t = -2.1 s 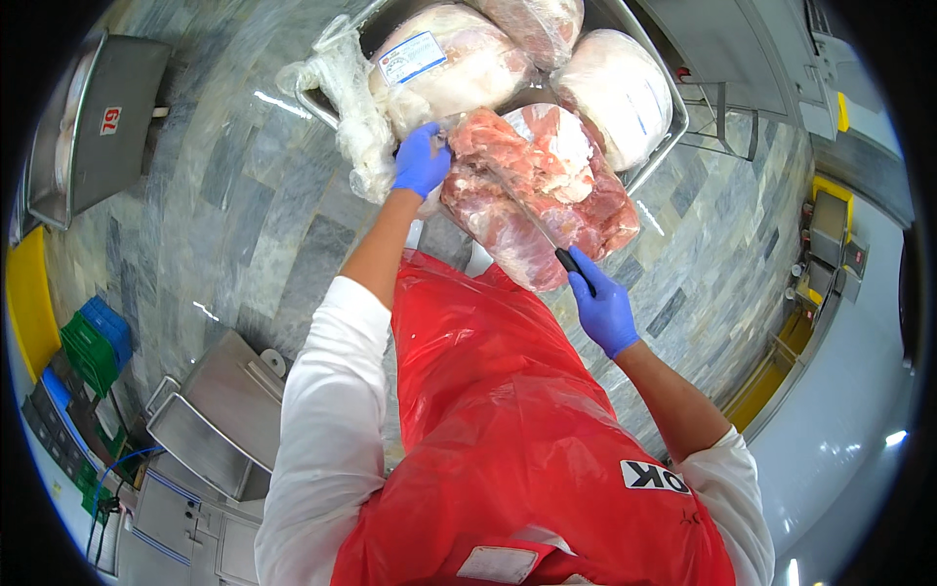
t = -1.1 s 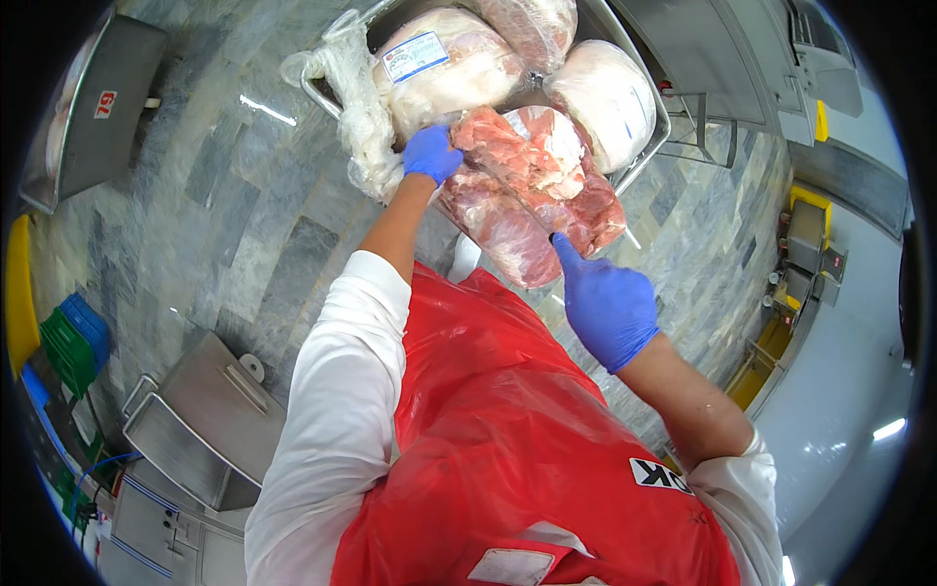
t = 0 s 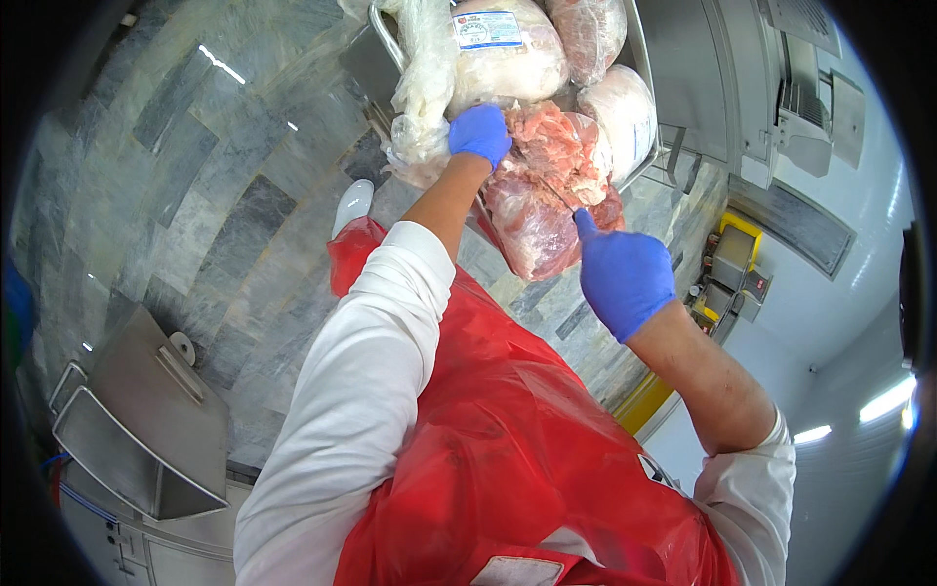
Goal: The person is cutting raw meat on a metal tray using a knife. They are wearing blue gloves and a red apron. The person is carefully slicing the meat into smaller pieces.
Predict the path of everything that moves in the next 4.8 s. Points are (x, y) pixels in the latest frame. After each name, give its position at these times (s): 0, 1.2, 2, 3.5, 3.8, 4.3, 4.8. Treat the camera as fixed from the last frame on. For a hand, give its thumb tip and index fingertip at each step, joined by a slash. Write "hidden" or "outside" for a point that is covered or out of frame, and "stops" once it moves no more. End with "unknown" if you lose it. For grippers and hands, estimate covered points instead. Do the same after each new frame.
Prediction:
black-handled knife: (565, 202) (552, 210) (566, 215) (564, 227) (565, 227) (575, 223) (584, 216)
right hand: (597, 256)/(585, 221) (571, 281)/(567, 235) (607, 285)/(599, 238) (585, 281)/(585, 248) (592, 281)/(588, 243) (603, 272)/(599, 238) (621, 249)/(611, 219)

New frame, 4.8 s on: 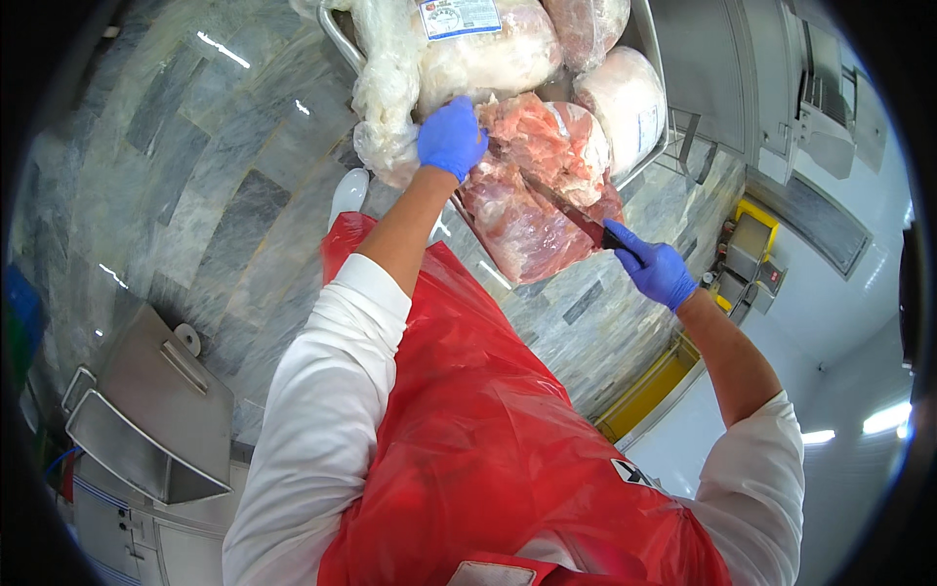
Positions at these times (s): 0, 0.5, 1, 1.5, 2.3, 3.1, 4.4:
black-handled knife: (577, 217) (565, 219) (567, 228) (563, 223) (558, 221) (554, 224) (536, 181)
left hand: (479, 127)/(463, 112) (462, 120)/(453, 108) (469, 123)/(454, 112) (468, 125)/(456, 110) (460, 109)/(447, 98) (458, 106)/(443, 98) (468, 120)/(452, 110)
right hand: (617, 253)/(607, 221) (601, 272)/(596, 239) (599, 282)/(593, 250) (596, 267)/(594, 239) (585, 251)/(585, 230) (577, 259)/(583, 234) (566, 222)/(566, 219)

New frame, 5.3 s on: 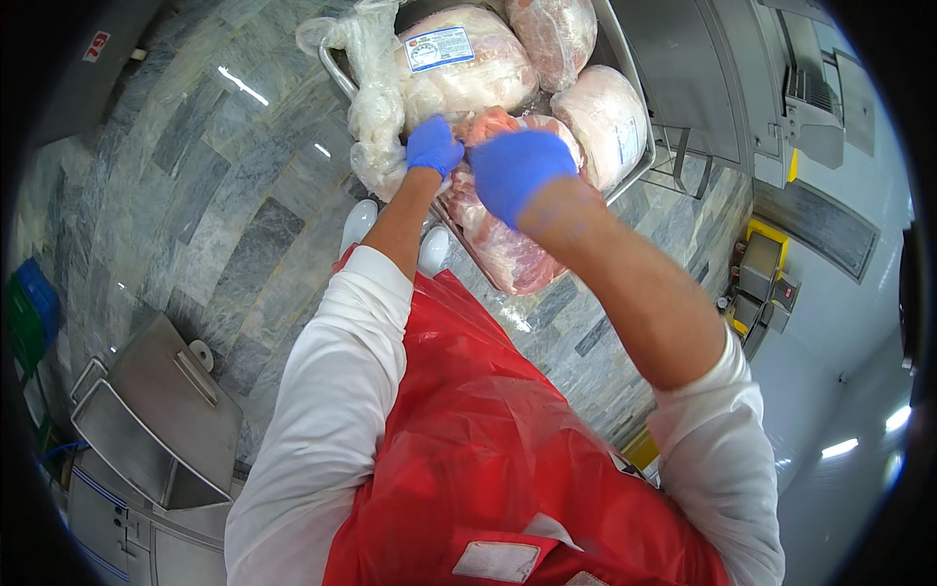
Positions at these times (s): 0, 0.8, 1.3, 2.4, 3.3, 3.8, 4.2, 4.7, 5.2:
black-handled knife: (468, 154) (525, 225) (547, 267) (613, 171) (548, 236) (551, 242) (555, 246) (569, 250) (544, 242)
left hand: (453, 135)/(438, 129) (443, 143)/(433, 141) (461, 168)/(458, 146) (421, 221)/(423, 220) (468, 214)/(464, 207) (468, 207)/(461, 204) (470, 200)/(460, 186) (481, 187)/(461, 176) (466, 176)/(450, 168)
right hand: (488, 177)/(485, 172) (552, 278)/(557, 245) (581, 322)/(590, 304) (596, 211)/(595, 215) (607, 277)/(598, 245) (594, 298)/(592, 265) (610, 291)/(598, 258) (617, 294)/(607, 263) (576, 279)/(570, 249)

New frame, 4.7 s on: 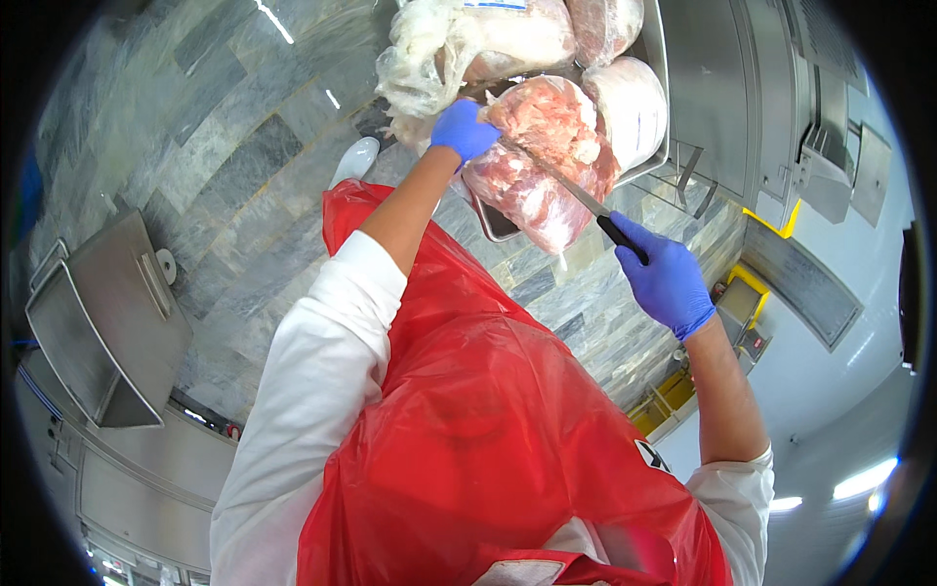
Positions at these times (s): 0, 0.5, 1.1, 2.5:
black-handled knife: (581, 196) (555, 189) (574, 197) (576, 172)
left hand: (501, 132)/(482, 120) (487, 121)/(472, 113) (484, 117)/(479, 118) (476, 138)/(472, 139)
right hand: (622, 249)/(616, 220) (580, 233)/(579, 203) (600, 248)/(600, 218) (619, 200)/(604, 175)

